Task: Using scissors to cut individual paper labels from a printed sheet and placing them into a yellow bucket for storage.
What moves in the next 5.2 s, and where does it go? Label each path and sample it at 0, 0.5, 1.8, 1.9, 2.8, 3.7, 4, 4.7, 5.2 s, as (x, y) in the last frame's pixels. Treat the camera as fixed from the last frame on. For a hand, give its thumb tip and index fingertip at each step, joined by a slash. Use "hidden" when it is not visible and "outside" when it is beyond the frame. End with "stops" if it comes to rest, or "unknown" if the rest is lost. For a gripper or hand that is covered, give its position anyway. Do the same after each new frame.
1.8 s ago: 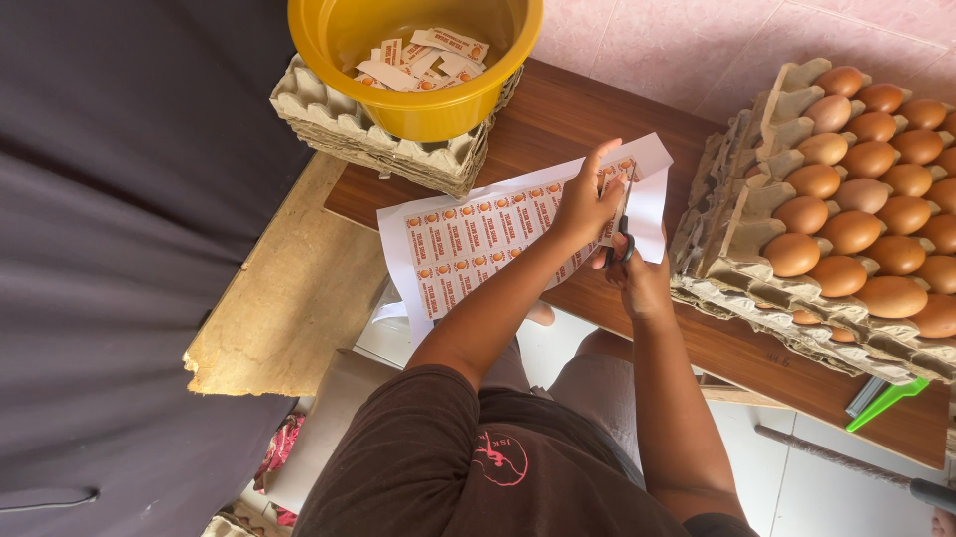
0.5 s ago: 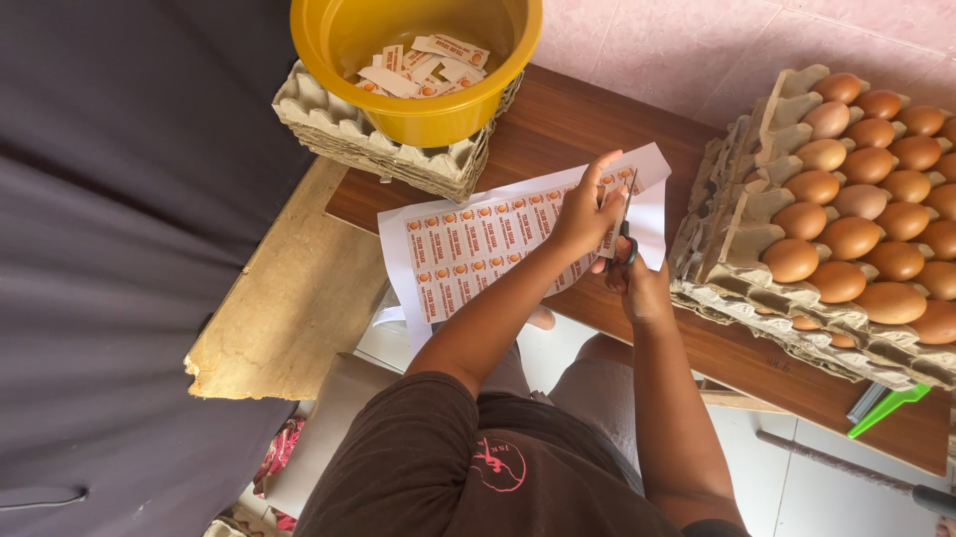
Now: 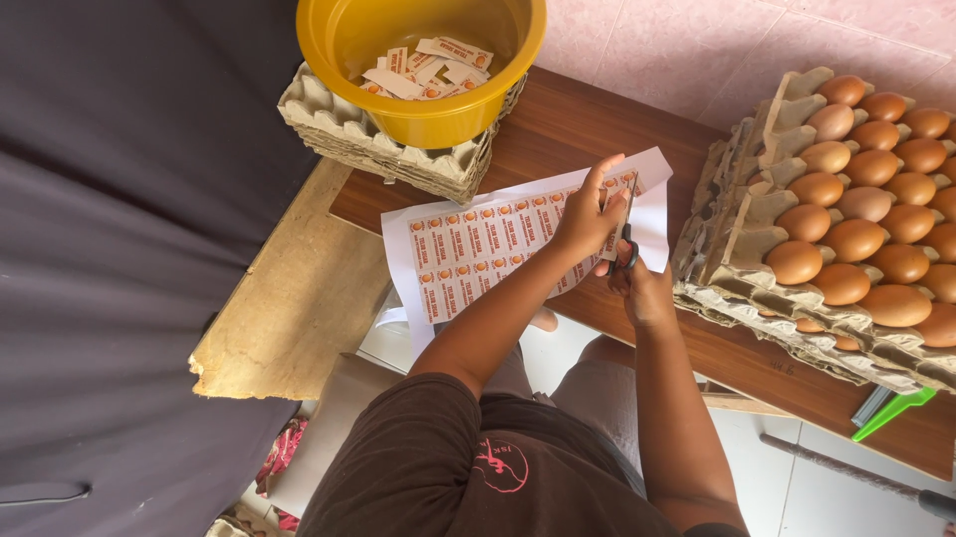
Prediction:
black-handled scissors: (624, 233) (622, 234) (599, 221) (598, 221) (579, 220) (579, 220) (579, 220) (591, 214) (602, 217)
small cut paper label: hidden hidden hidden hidden (565, 229) (527, 53) (474, 38) hidden hidden
left hand: (621, 197)/(621, 158) (616, 199)/(616, 163) (553, 230)/(561, 210) (553, 230)/(558, 207) (559, 189)/(563, 167) (476, 110)/(471, 87) (473, 113)/(478, 99) (475, 201)/(473, 174) (422, 252)/(365, 240)
right hand: (619, 236)/(620, 241) (613, 242)/(615, 250) (603, 241)/(607, 238) (602, 240)/(605, 239) (589, 228)/(587, 213) (545, 104)/(532, 67) (484, 88)/(480, 52) (577, 228)/(584, 213) (594, 246)/(609, 226)

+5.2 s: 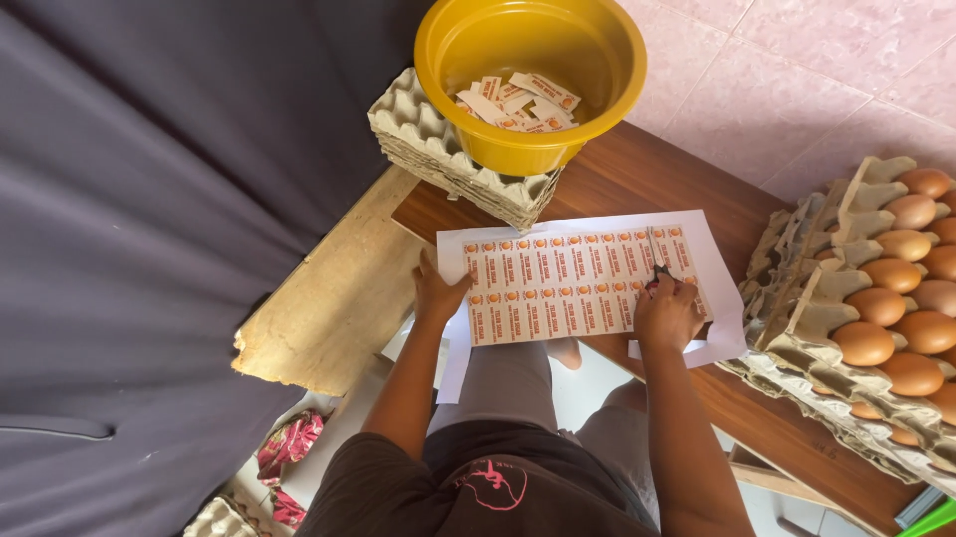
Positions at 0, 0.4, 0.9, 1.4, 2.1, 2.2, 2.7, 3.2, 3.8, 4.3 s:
black-handled scissors: (659, 268) (634, 267) (660, 260) (664, 274) (690, 299) (698, 301) (727, 291) (691, 305) (667, 302) (679, 279)
printed label sheet: (577, 283) (582, 287) (647, 256) (691, 232) (672, 201) (660, 194) (641, 240) (664, 224) (683, 209) (681, 209)
left hand: (480, 273)/(425, 253) (475, 279)/(468, 281) (549, 269)/(549, 291) (619, 182)/(617, 192) (634, 199)/(643, 207) (637, 219)/(643, 216) (615, 315)/(617, 311) (635, 289)/(625, 290) (673, 248)/(655, 238) (664, 237)/(657, 225)
right hand: (645, 295)/(664, 279) (630, 293)/(650, 277) (666, 288)/(660, 274) (652, 307)/(660, 284) (666, 312)/(670, 288) (691, 306)/(693, 287) (694, 305)/(701, 299) (673, 310)/(677, 304) (655, 323)/(660, 301) (674, 293)/(690, 271)

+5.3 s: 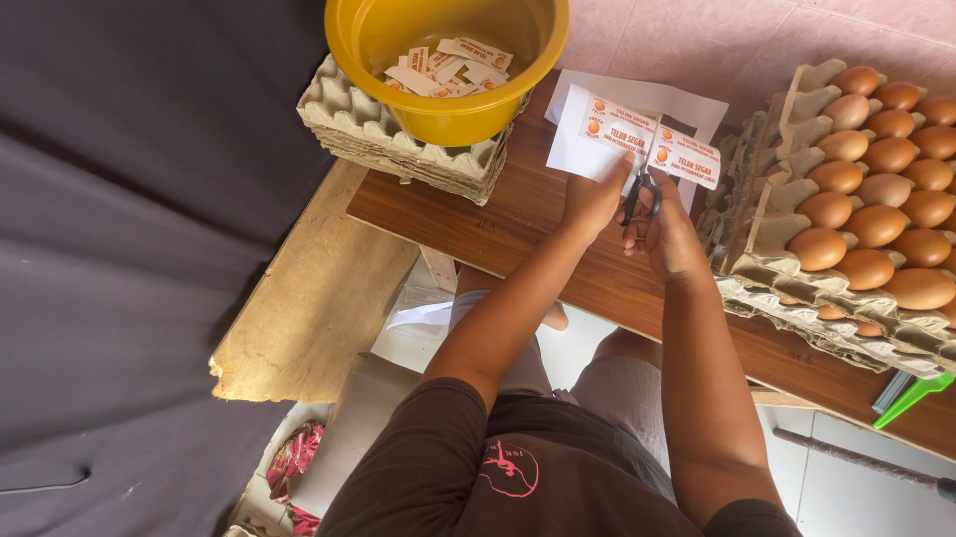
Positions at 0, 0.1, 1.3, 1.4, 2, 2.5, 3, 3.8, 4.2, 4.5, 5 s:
left hand: (638, 165)/(630, 169) (634, 168)/(629, 179) (637, 171)/(632, 168) (637, 172)/(633, 170) (635, 174)/(631, 171) (636, 171)/(624, 158) (635, 177)/(623, 159) (633, 179)/(619, 161) stops

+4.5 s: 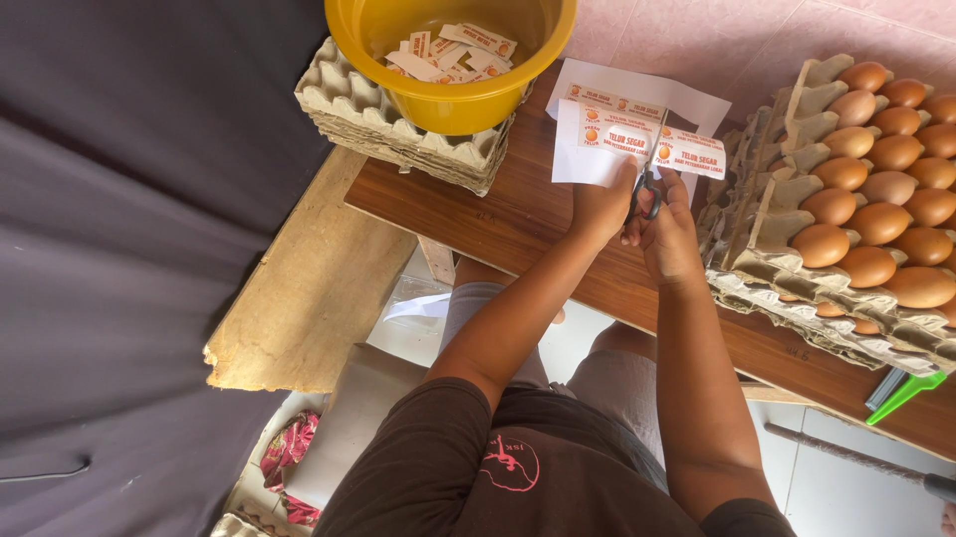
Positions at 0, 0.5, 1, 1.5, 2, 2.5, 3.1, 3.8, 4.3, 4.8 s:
black-handled scissors: (648, 170) (648, 170) (649, 172) (653, 175) (656, 174) (650, 179) (661, 181) (655, 199) stops
printed label sheet: (639, 130) (639, 131) (639, 132) (641, 135) (643, 137) (640, 139) (644, 139) (639, 153) stops
left hand: (634, 173)/(622, 152) (635, 171)/(619, 149) (638, 170)/(621, 150) (641, 183)/(634, 168) (640, 182)/(633, 174) (634, 178)/(626, 167) (586, 180)/(595, 184) (608, 141)/(597, 138) (605, 149)/(599, 143) (599, 152)/(594, 144)
right hand: (647, 189)/(661, 165) (644, 191)/(662, 167) (646, 190)/(661, 168) (652, 191)/(664, 171) (657, 189)/(662, 175) (645, 193)/(659, 174) (652, 199)/(677, 177) (650, 212)/(663, 195) (659, 211)/(664, 181) (648, 217)/(663, 192)

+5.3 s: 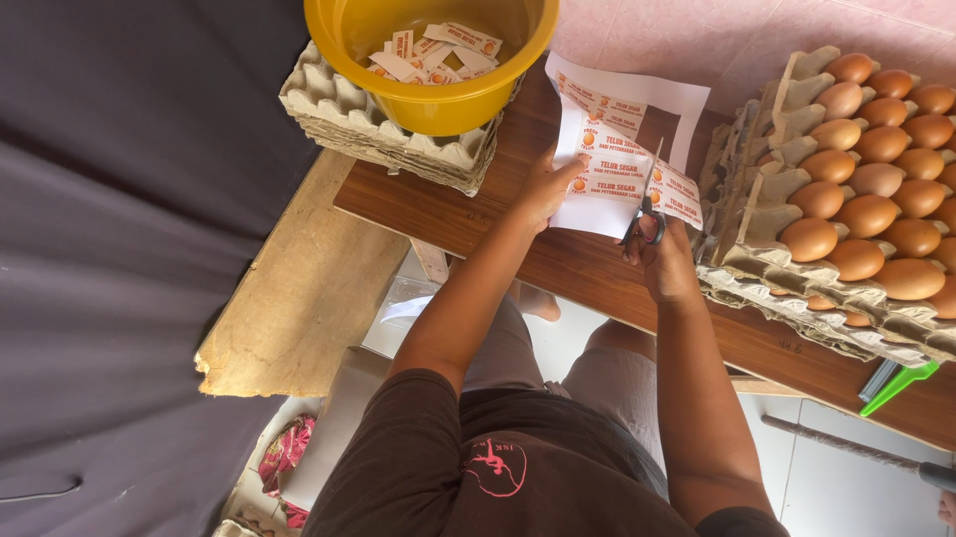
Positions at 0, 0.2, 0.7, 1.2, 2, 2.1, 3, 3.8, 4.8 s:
right hand: (647, 218)/(649, 200) (646, 218)/(649, 200) (648, 207)/(640, 203) (644, 205)/(640, 204) (637, 207)/(643, 194) (636, 208)/(644, 196) (631, 214)/(639, 206) (637, 218)/(639, 218) (646, 212)/(643, 213)

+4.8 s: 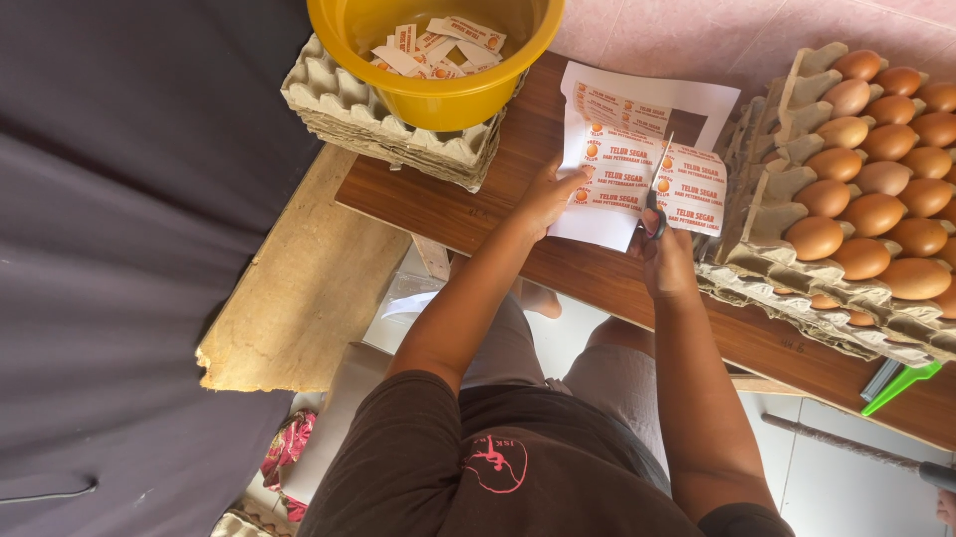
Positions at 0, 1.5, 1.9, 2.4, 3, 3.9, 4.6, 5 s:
black-handled scissors: (653, 195) (652, 198) (651, 200) (645, 202) (623, 271) (625, 228) (608, 234) (639, 226)
printed label sheet: (639, 157) (637, 160) (639, 163) (634, 164) (615, 166) (603, 166) (600, 165) (593, 179)
left hand: (596, 171)/(592, 160) (598, 175)/(594, 164) (596, 177)/(591, 166) (590, 179)/(586, 170) (547, 161)/(541, 128) (531, 185)/(525, 153) (570, 209)/(567, 209) (552, 218)/(556, 212)
right hand: (650, 210)/(647, 210) (649, 199)/(646, 199) (646, 203)/(647, 204) (637, 210)/(642, 208) (646, 308)/(619, 253) (628, 255)/(616, 226) (603, 260)/(608, 217) (652, 249)/(622, 226)

